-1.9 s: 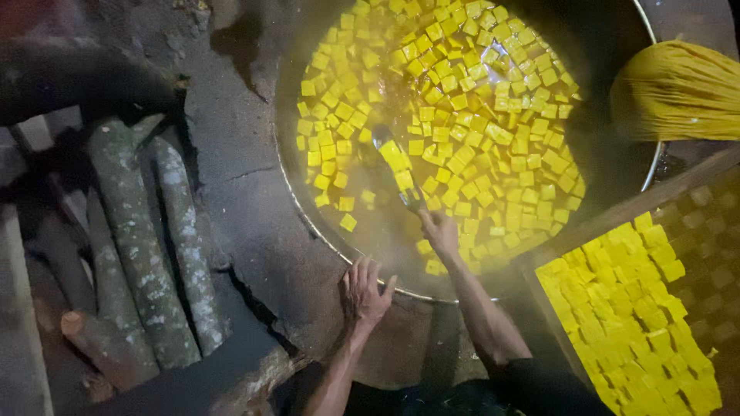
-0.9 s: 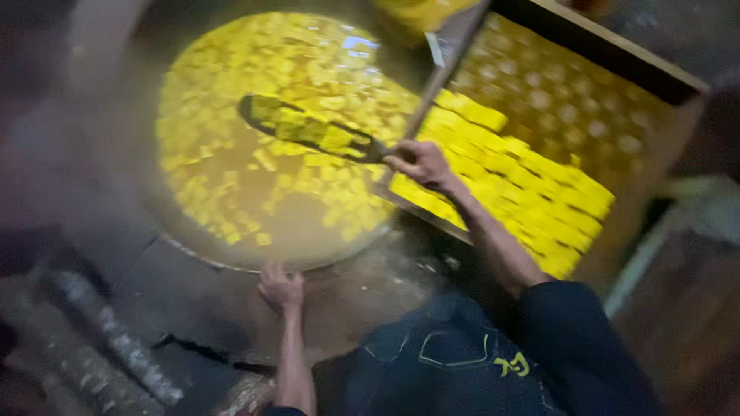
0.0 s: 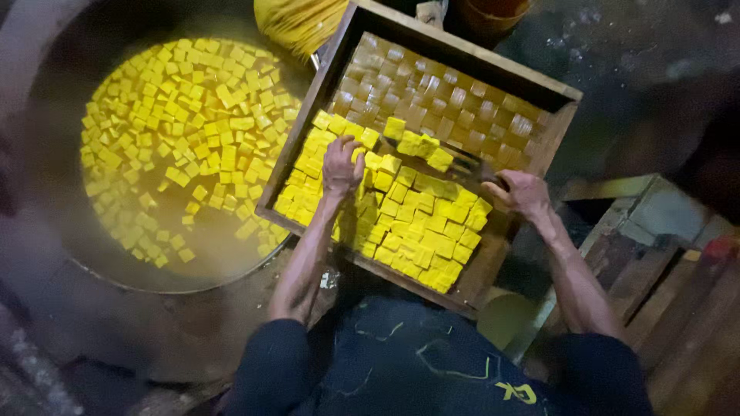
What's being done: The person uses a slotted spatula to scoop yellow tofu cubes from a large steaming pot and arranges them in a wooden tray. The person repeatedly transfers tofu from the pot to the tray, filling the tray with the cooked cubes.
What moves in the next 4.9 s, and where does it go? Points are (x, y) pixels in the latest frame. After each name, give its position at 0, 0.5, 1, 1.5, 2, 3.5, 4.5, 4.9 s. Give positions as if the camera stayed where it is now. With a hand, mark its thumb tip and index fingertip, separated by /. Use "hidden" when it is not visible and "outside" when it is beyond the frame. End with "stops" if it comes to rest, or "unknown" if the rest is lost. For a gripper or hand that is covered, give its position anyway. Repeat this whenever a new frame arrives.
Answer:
slotted metal spatula: (451, 161) (462, 155) (442, 172) (198, 180) (240, 203) (208, 200) (194, 167) (455, 166)
scoop of yellow tofu cubes: (419, 146) (408, 148) (394, 166) hidden hidden hidden hidden hidden
scoop of yellow tofu cubes: hidden hidden hidden hidden hidden (197, 197) (178, 164) (440, 157)
left hand: (364, 153)/(359, 140) (391, 129)/(397, 102) (333, 179)/(337, 154) (238, 246)/(218, 241) (249, 252)/(237, 248) (254, 252)/(242, 252) (255, 269)/(253, 274) (280, 217)/(270, 207)
right hand: (486, 188)/(500, 182) (491, 199)/(500, 186) (475, 208)/(482, 196) (256, 203)/(261, 205) (262, 211)/(280, 219) (227, 205)/(247, 208) (257, 177)/(264, 174) (497, 200)/(508, 194)

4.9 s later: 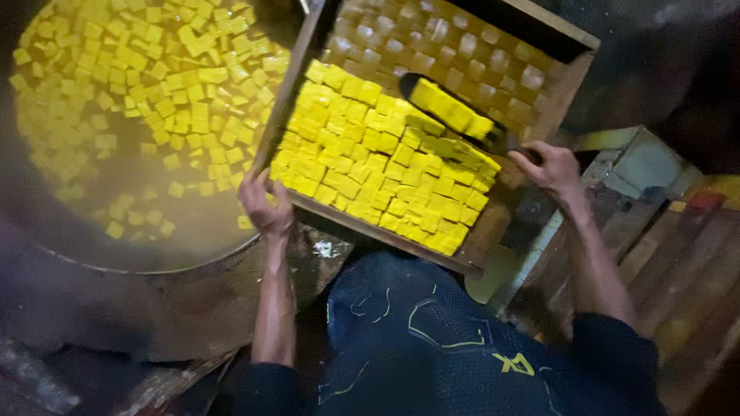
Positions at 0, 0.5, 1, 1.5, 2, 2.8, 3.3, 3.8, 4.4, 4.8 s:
slotted metal spatula: (465, 120) (518, 138) (544, 177) (516, 105) (166, 149) (142, 136) (180, 155) (184, 125) (150, 136) (164, 144)
scoop of yellow tofu cubes: (452, 110) (474, 137) (472, 143) hidden hidden hidden hidden hidden hidden hidden
left hand: (277, 182)/(265, 172) (410, 147)/(409, 130) (465, 131)/(461, 122) (366, 123)/(357, 104) (233, 196)/(229, 189) (276, 192)/(270, 193) (273, 197)/(264, 193) (267, 206)/(261, 194) (262, 195)/(252, 192) (258, 195)/(247, 192)
right hand: (511, 156)/(520, 148) (554, 180)/(570, 170) (578, 225)/(597, 218) (540, 157)/(550, 150) (206, 161)/(222, 173) (148, 135)/(165, 126) (211, 162)/(230, 164) (195, 136)/(218, 137) (181, 144)/(199, 148) (197, 153)/(216, 157)

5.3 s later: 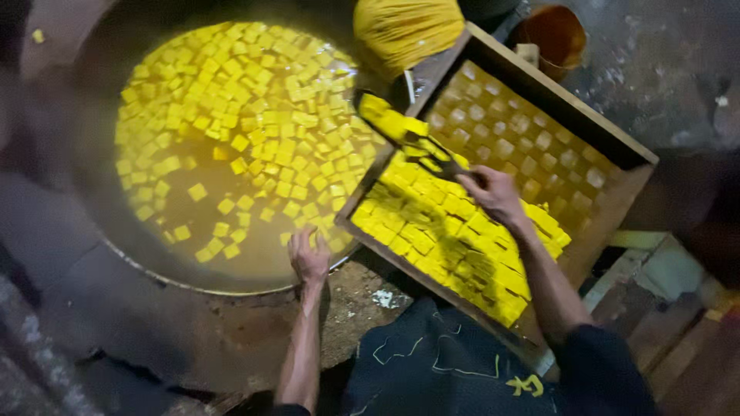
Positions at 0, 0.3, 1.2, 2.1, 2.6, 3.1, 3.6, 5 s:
slotted metal spatula: (419, 143) (496, 155) (522, 188) (493, 148) (474, 162) (271, 174) (265, 192) (245, 185)
scoop of yellow tofu cubes: (393, 122) (479, 137) (456, 148) (443, 142) (443, 142) hidden hidden hidden
left hand: (320, 235)/(314, 227) (396, 165)/(395, 155) (442, 142)/(460, 121) (410, 197)/(414, 179) (345, 215)/(341, 203) (281, 251)/(263, 243) (289, 259)/(270, 254) (291, 267)/(273, 260)
right hand: (462, 179)/(466, 177) (528, 185)/(535, 186) (551, 230)/(564, 221) (513, 189)/(525, 184) (495, 201)/(506, 194) (325, 213)/(324, 218) (277, 202)/(296, 200) (252, 199)/(259, 215)

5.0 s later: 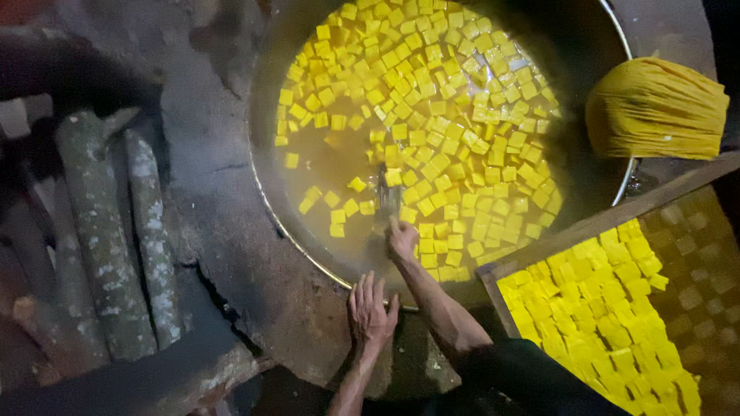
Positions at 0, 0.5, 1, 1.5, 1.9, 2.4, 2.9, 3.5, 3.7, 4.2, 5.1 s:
slotted metal spatula: (388, 191) (451, 92) (641, 286) (685, 368) (687, 355) (720, 384) (718, 396) (679, 354) outside outside (414, 208)
scoop of yellow tofu cubes: (391, 159) (458, 50) (621, 246) (665, 329) (635, 314) (668, 336) (649, 328) (649, 328) (649, 328) hidden hidden
left hand: (394, 298)/(379, 280) (393, 294)/(375, 279) (448, 278)/(445, 263) (646, 306)/(666, 302) (660, 297)/(666, 290) (697, 315)/(702, 294) (651, 318)/(686, 320) (531, 289)/(531, 279) (429, 286)/(423, 276) (410, 277)/(405, 264) (412, 279)/(397, 262)
right hand: (389, 209)/(385, 226) (441, 145)/(438, 148) (668, 357)/(671, 353) outside (690, 415)/outside outside outside (682, 410)/(704, 409) outside outside (422, 231)/(419, 249)

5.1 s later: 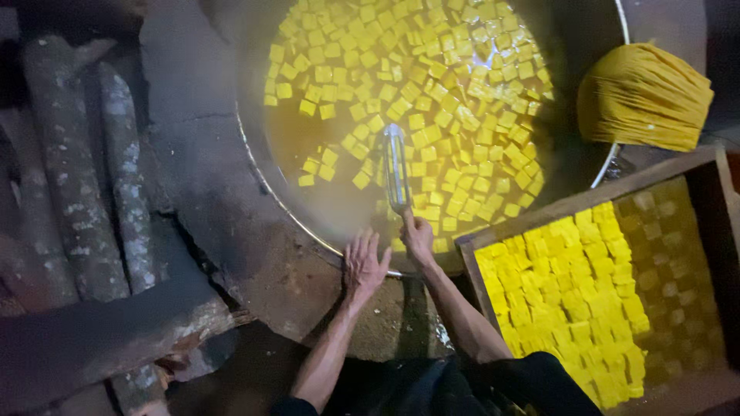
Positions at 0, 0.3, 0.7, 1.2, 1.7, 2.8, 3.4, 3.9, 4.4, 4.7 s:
slotted metal spatula: (398, 179) (388, 188) (387, 176) (393, 114) (324, 120) (639, 289) (657, 282) (633, 295) (557, 228) (395, 187)
scoop of yellow tofu cubes: hidden hidden hidden hidden (296, 103) (634, 258) (628, 238) (627, 252) hidden hidden
left hand: (389, 249)/(376, 232) (391, 252)/(379, 240) (391, 250)/(379, 239) (392, 250)/(380, 240) (388, 246)/(379, 242) (449, 269)/(446, 261) (606, 252)/(623, 239) (595, 256)/(629, 252) (390, 253)/(378, 231) (386, 253)/(370, 234)
right hand: (403, 203)/(399, 221) (402, 219)/(403, 231) (390, 189)/(399, 199) (412, 126)/(417, 126) (339, 136)/(345, 134) (645, 334)/(642, 332) (640, 325)/(661, 326) (624, 347)/(641, 345) (559, 261)/(558, 251) (407, 219)/(407, 234)

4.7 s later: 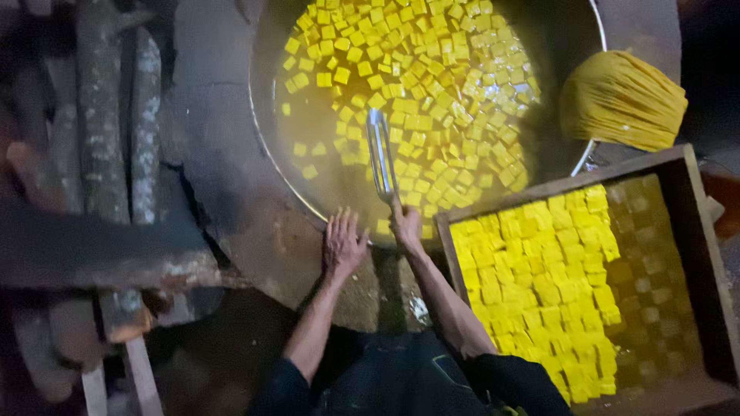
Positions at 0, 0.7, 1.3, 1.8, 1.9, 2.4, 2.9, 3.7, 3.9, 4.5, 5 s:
slotted metal spatula: (383, 164) (369, 87) (460, 129) (624, 350) (625, 347) (636, 341) (652, 391) (655, 378) (657, 398) (645, 374) (655, 310)
scoop of yellow tofu cubes: hidden (360, 69) (457, 107) (632, 330) (633, 333) (615, 313) (634, 335) (608, 324) (617, 329) (610, 321) hidden
left hand: (368, 227)/(356, 208) (373, 237)/(359, 220) (352, 233)/(343, 214) (418, 253)/(416, 243) (439, 265)/(438, 254) (490, 290)/(495, 281) (640, 321)/(659, 307) (589, 339)/(603, 334) (601, 358)/(613, 342) (549, 361)/(566, 342) (397, 254)/(391, 249)
right hand: (391, 194)/(391, 212) (377, 111)/(387, 117) (480, 189)/(482, 192) (627, 399)/(634, 402) (628, 399)/(635, 400) (628, 388)/(645, 395) outside outside outside outside (636, 357)/(644, 357)

